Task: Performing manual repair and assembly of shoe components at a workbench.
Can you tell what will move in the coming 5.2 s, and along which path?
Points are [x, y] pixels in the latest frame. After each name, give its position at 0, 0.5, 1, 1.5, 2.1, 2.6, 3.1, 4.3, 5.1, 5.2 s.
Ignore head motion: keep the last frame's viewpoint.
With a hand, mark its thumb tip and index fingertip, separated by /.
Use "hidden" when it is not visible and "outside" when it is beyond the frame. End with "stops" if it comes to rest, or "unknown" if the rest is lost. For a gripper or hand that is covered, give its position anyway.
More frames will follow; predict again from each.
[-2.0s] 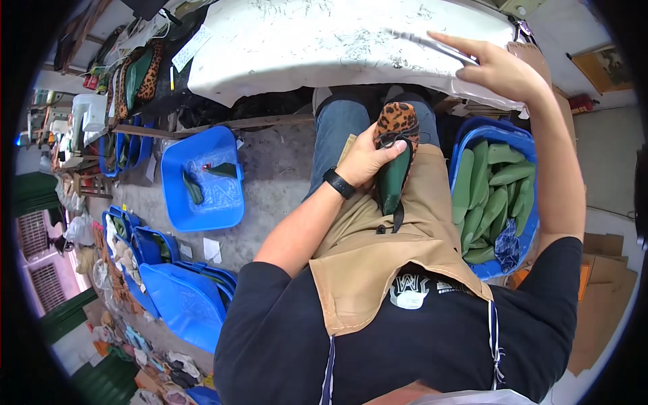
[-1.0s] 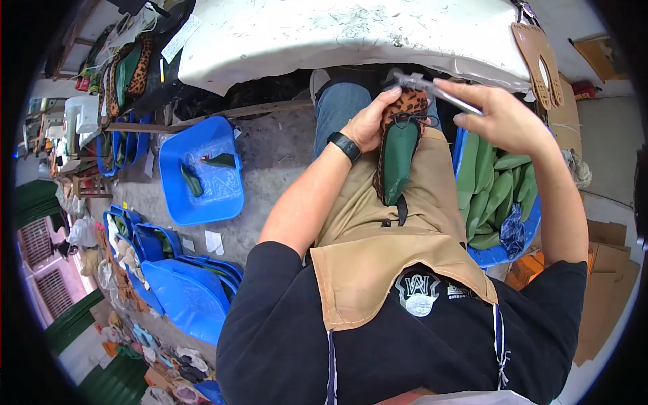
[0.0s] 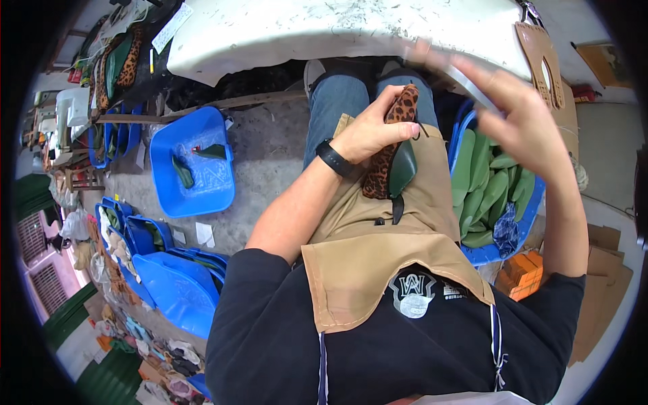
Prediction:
leopard-print shoe on green last: [395, 145] [387, 139] [376, 116] [404, 15] outside outside outside outside hidden hidden
metal lasting pliers: [458, 75] [432, 12] [452, 18] stops
left hand: [415, 131]/[413, 98] [380, 79]/[415, 100] [340, 45]/[397, 63] outside outside outside outside outside [330, 9]/outside [322, 15]/[322, 6]
right hand: [485, 126]/[452, 78] [451, 32]/[440, 14] [429, 63]/[431, 58] [443, 78]/[380, 90] [462, 10]/[409, 8] outside outside outside unknown

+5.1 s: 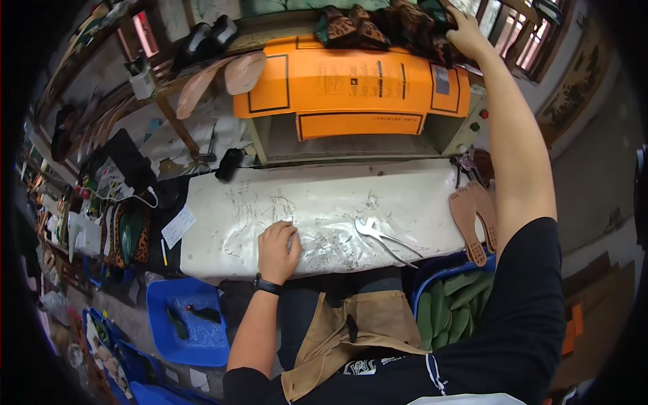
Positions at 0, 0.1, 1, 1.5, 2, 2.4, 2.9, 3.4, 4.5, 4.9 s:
metal lasting pliers: [384, 237] [384, 237] [384, 237] [384, 237] [384, 237] [373, 229] [383, 223] [380, 220] [392, 227] [392, 227]
tan rubber sole: [466, 223] [466, 223] [461, 208] [459, 203] [456, 210] [462, 212] stops
tan rubber sole: [487, 216] [487, 216] [482, 203] [480, 200] [481, 207] [478, 200] stops
left hand: [296, 237]/[294, 228] [291, 241]/[290, 233] [294, 235]/[292, 229] [294, 235]/[292, 230] [294, 233]/[292, 229] [292, 230]/[291, 228] [119, 153]/[129, 141] [153, 188]/[153, 185] [240, 236]/[236, 228] [238, 238]/[237, 233]
right hand: [447, 26]/[445, 3] [451, 31]/[445, 5] [464, 230]/[469, 208] [467, 228]/[463, 210] [450, 220]/[455, 199] [382, 236]/[384, 215] [392, 228]/[395, 218] [391, 221]/[395, 214] outside outside

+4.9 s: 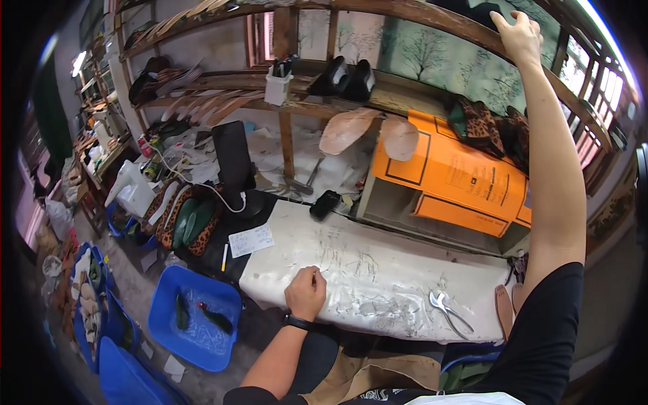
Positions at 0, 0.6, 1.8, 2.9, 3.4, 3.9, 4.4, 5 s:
black shoe with turquoise insole: [480, 13] [480, 13] [480, 13] [486, 15] [527, 34] [384, 291] [412, 265] [405, 274]
pinkish insole with turquoise underside: hidden hidden [289, 82] [302, 116] [302, 116] hidden hidden hidden
left hand: [316, 275]/[316, 271] [315, 277]/[316, 274] [321, 276]/[321, 273] [319, 278]/[320, 276] [314, 270]/[315, 269] [356, 261]/[395, 262] [410, 269]/[411, 251] [400, 285]/[400, 248]
right hand: [493, 12]/[513, 13] outside [303, 86]/[295, 72] [497, 16]/[505, 15] [545, 29]/[541, 26] [418, 338]/[415, 320] [417, 297]/[421, 278] [411, 301]/[407, 294]

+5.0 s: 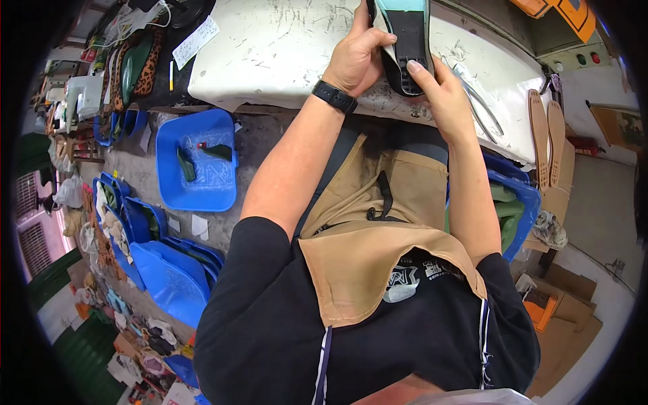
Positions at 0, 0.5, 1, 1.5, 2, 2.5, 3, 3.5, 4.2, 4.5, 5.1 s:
black shoe with turquoise insole: [403, 30] [399, 31] [398, 36] [394, 27] [397, 31] [404, 33] [397, 30] [408, 32] [412, 33] [412, 35] [420, 40]
left hand: [396, 40]/outside [399, 53]/[386, 14] [400, 59]/[378, 9] [403, 42]/[377, 11] [389, 15]/[393, 4] [395, 12]/[387, 1] [397, 6]/outside [392, 6]/outside outside stops
right hand: [415, 65]/[411, 61] [415, 64]/[404, 60] [405, 65]/[403, 57] [402, 60]/[398, 55] [411, 55]/[402, 53] [418, 57]/[406, 57] [413, 62]/[406, 55] [440, 48]/[434, 40] [437, 53]/[429, 37] [435, 34]/[425, 16] [446, 49]/[435, 38]

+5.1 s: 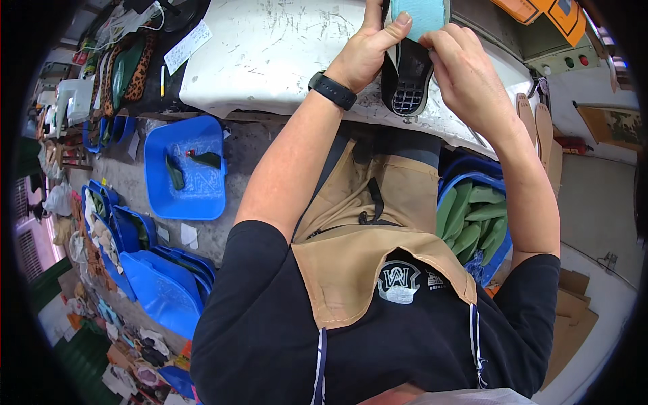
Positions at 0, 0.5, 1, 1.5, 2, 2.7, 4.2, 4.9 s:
black shoe with turquoise insole: [412, 47] [405, 44] [395, 47] [392, 47] [398, 45] [397, 42] [379, 39] [383, 36]
left hand: [386, 8]/outside [376, 7]/outside [371, 9]/outside [378, 13]/outside [383, 12]/outside [403, 18]/outside [385, 36]/[385, 21] [390, 28]/[382, 8]
right hand: [438, 56]/[427, 45] [441, 68]/[427, 58] [410, 58]/[408, 53] [412, 62]/[416, 63] [417, 60]/[421, 62] [407, 62]/[419, 70] [393, 66]/[389, 64] [382, 91]/[416, 67]

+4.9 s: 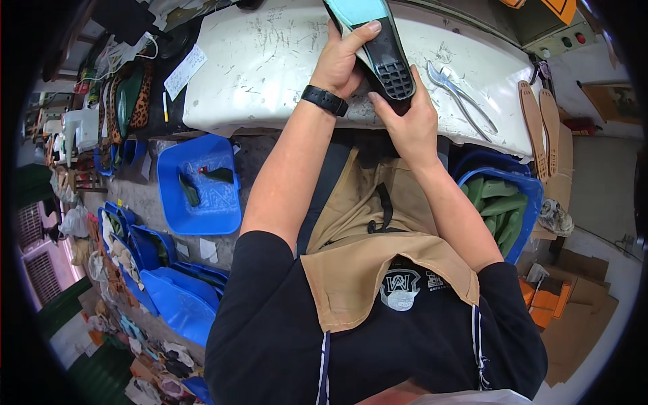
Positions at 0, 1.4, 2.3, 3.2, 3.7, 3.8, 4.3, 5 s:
black shoe with turquoise insole: [373, 40] [359, 35] [366, 35] [397, 47] [389, 156] [381, 175] [390, 191] [390, 197]
left hand: [376, 32]/[368, 11] [362, 27]/[355, 18] [376, 34]/[371, 18] [412, 56]/[400, 22] [396, 172]/[395, 136] [386, 186]/[388, 155] [380, 205]/[384, 166] [388, 202]/[390, 165]
right hand: [378, 96]/[410, 67] [386, 95]/[408, 81] [406, 78]/[410, 81] [426, 77]/[398, 67] [412, 164]/[394, 149] [405, 180]/[387, 167] [404, 198]/[388, 183] [410, 201]/[393, 194]

